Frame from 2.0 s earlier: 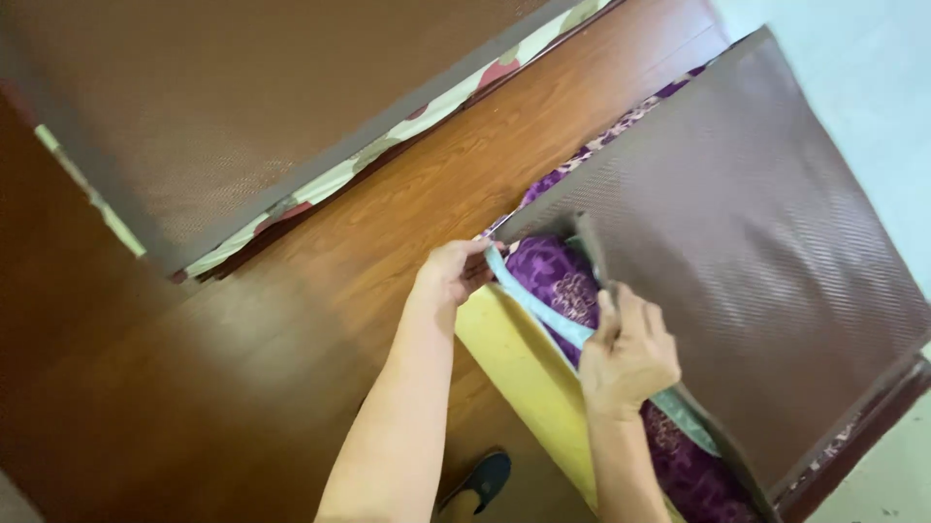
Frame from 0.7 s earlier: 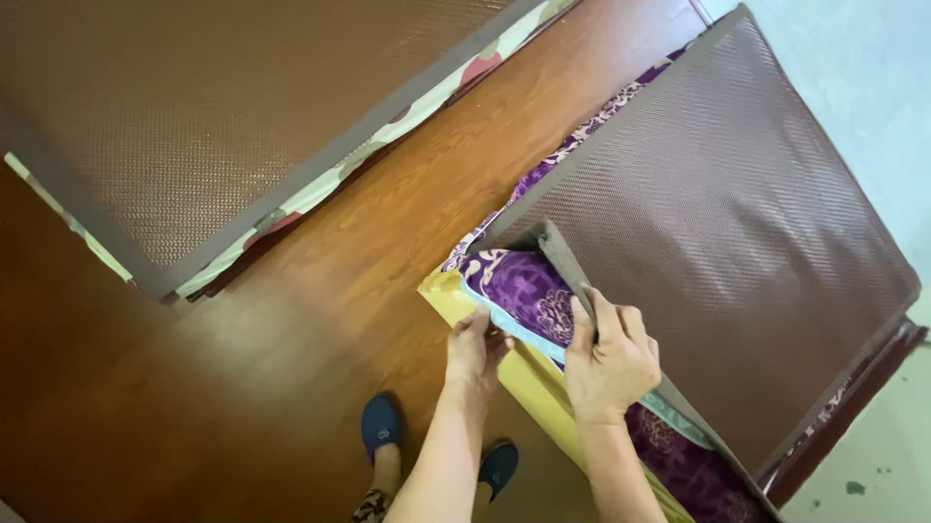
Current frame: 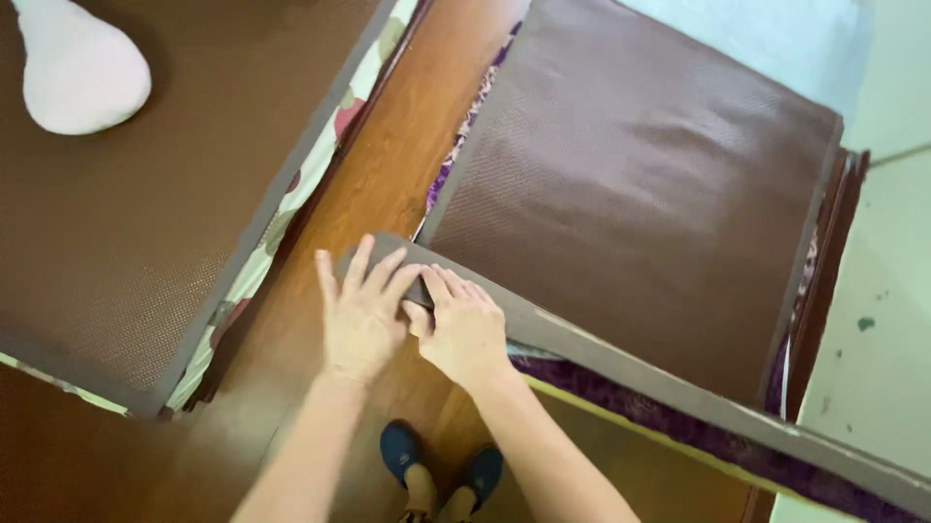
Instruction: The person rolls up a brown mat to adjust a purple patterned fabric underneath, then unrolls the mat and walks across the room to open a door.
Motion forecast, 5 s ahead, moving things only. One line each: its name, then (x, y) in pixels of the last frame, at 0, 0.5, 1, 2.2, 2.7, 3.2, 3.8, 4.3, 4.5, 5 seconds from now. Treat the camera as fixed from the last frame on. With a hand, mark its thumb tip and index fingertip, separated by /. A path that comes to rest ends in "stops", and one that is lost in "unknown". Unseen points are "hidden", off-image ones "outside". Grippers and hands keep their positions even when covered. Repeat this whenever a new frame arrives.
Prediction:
brown woven mat: (640, 240) (673, 251) (633, 249) (536, 412) (600, 298) stops
purple patterned folding mattress: (640, 411) (651, 429) (674, 456) (418, 339) (419, 160) stops
left hand: (403, 303)/(408, 269) (395, 348)/(422, 271) (399, 342)/(445, 287) outside outside outside outside/(387, 483) (379, 446)/(408, 365) (369, 345)/(389, 262) (298, 159)/(307, 75)
right hand: (421, 312)/(431, 268) (431, 345)/(455, 293) (445, 325)/(455, 304) outside outside outside unknown

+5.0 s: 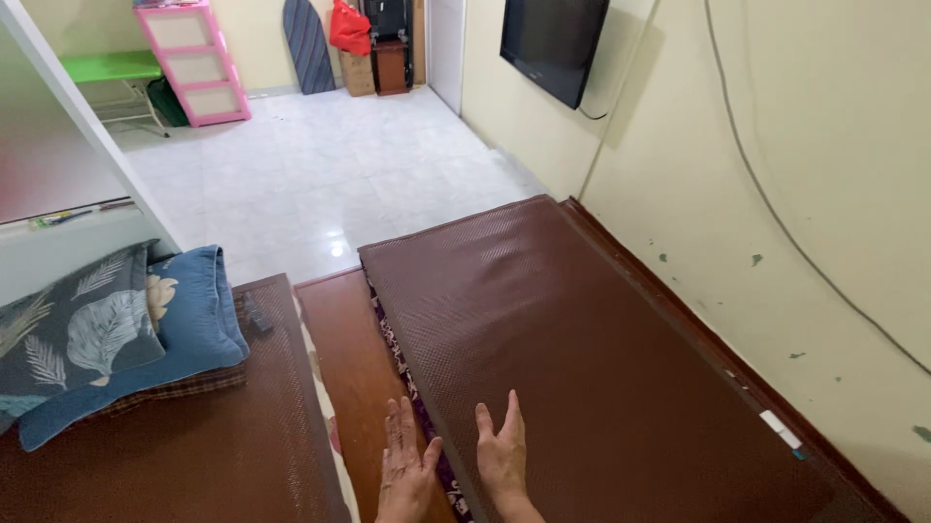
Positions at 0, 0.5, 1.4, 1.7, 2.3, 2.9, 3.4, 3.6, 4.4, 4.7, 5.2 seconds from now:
left hand: (440, 436)/(407, 399) (440, 328)/(411, 299) (458, 259)/(441, 234) (465, 277)/(445, 250) (406, 220)/(380, 196) (367, 138)/(342, 123) (359, 117)/(345, 95) (348, 119)/(334, 100) (361, 86)/(357, 67) (366, 80)/(365, 62) (359, 80)/(365, 59)
right hand: (480, 406)/(514, 394) (489, 289)/(515, 290) (510, 274)/(537, 297) (534, 302)/(560, 330) (464, 204)/(495, 219) (434, 151)/(467, 158) (367, 112)/(385, 92) (359, 120)/(378, 106) (383, 73)/(405, 66) (389, 67)/(411, 62) (391, 87)/(411, 89)

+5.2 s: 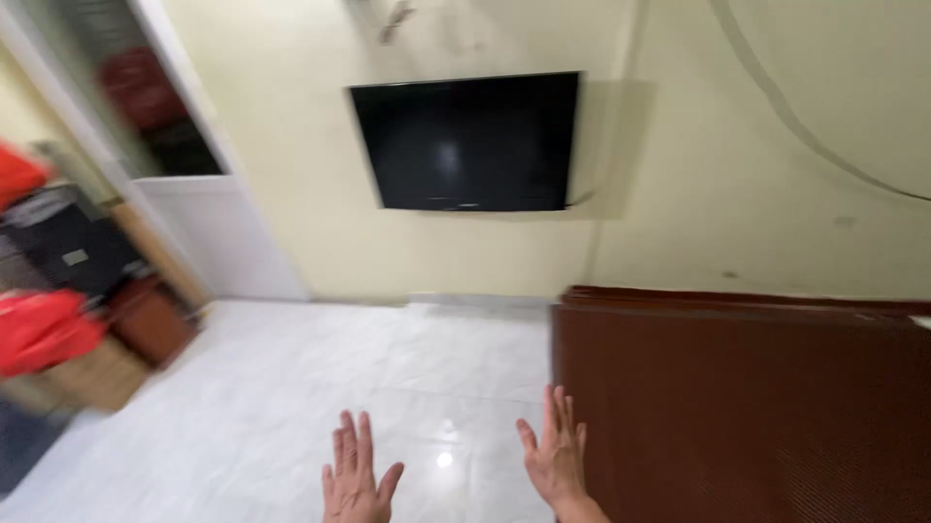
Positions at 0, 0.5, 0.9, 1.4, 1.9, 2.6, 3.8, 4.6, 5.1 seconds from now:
brown woven mat: (756, 421) (756, 421) (756, 421) (756, 421) (756, 421) (688, 411) (651, 420) (857, 454) (857, 454)
left hand: (406, 466)/(370, 415) (503, 398)/(488, 345) (570, 366)/(564, 317) (608, 361)/(610, 320) (613, 345)/(612, 314) (597, 415)/(584, 393) (607, 376)/(602, 386) (625, 483)/(649, 454) outside/(731, 509)
right hand: (522, 424)/(554, 390) (597, 397)/(642, 385) (666, 406)/(715, 415) (689, 430)/(743, 457) (657, 421)/(699, 461) (610, 448)/(626, 488) (613, 445)/(601, 449) (638, 518)/outside outside

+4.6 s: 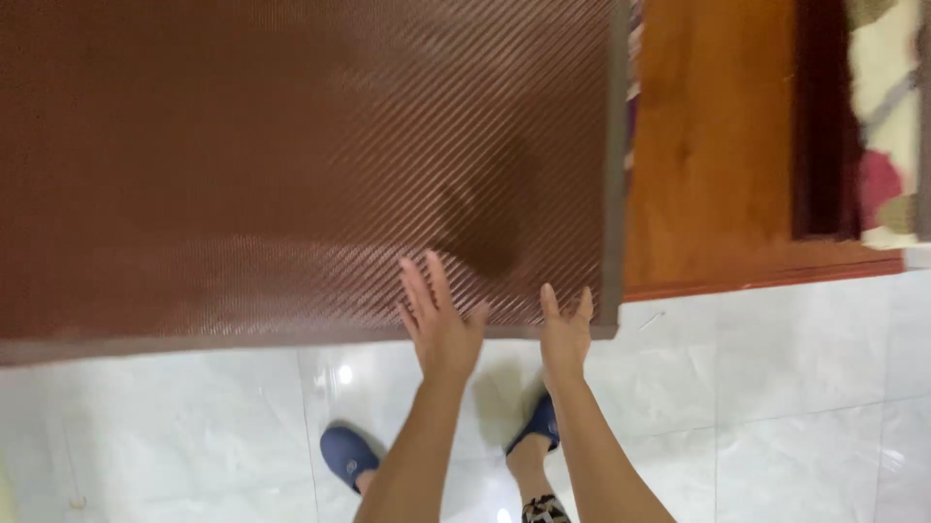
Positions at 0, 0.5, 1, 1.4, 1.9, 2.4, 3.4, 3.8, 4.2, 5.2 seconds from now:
brown woven mat: (305, 145) (305, 145) (305, 145) (305, 145) (305, 145) (305, 145) (305, 145) (305, 145) outside outside
purple patterned folding mattress: (634, 102) (634, 102) (634, 102) (634, 102) (634, 102) (634, 102) (634, 102) (634, 102) outside outside
left hand: (486, 307)/(421, 257) (795, 280)/(721, 159) outside outside unknown
right hand: (548, 290)/(589, 290) outside outside outside unknown

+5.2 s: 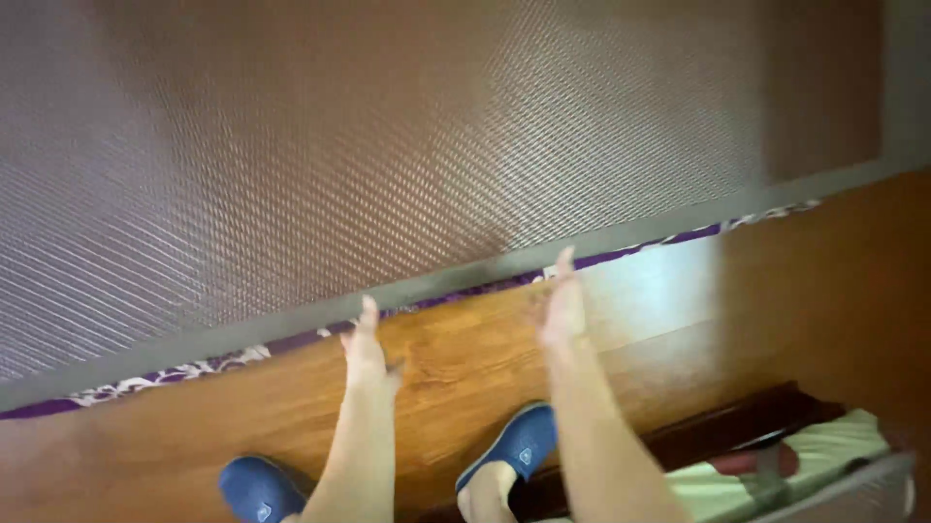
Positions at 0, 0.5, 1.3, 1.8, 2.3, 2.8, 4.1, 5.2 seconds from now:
right hand: (576, 249)/(549, 257) (875, 370)/outside unknown

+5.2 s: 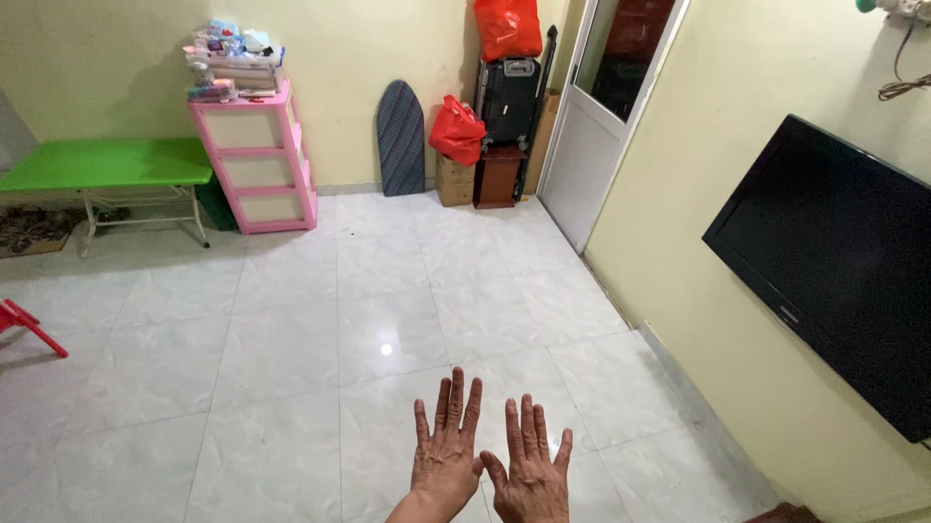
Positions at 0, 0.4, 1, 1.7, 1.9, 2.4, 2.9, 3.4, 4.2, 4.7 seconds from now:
left hand: (480, 458)/(472, 381) (487, 371)/(477, 308) (487, 287)/(485, 255) (572, 238)/(572, 199) (582, 226)/(583, 190) (569, 169)/(576, 137) (592, 154)/(597, 126) (618, 120)/(623, 96) (649, 87)/(652, 73) (648, 80)/(653, 76)
right hand: (486, 452)/(512, 406) (488, 371)/(514, 335) (491, 302)/(517, 283) (569, 240)/(598, 220) (575, 229)/(604, 210) (567, 172)/(592, 157) (594, 148)/(616, 134) (623, 113)/(638, 96) (649, 76)/(652, 59) (652, 80)/(655, 66)

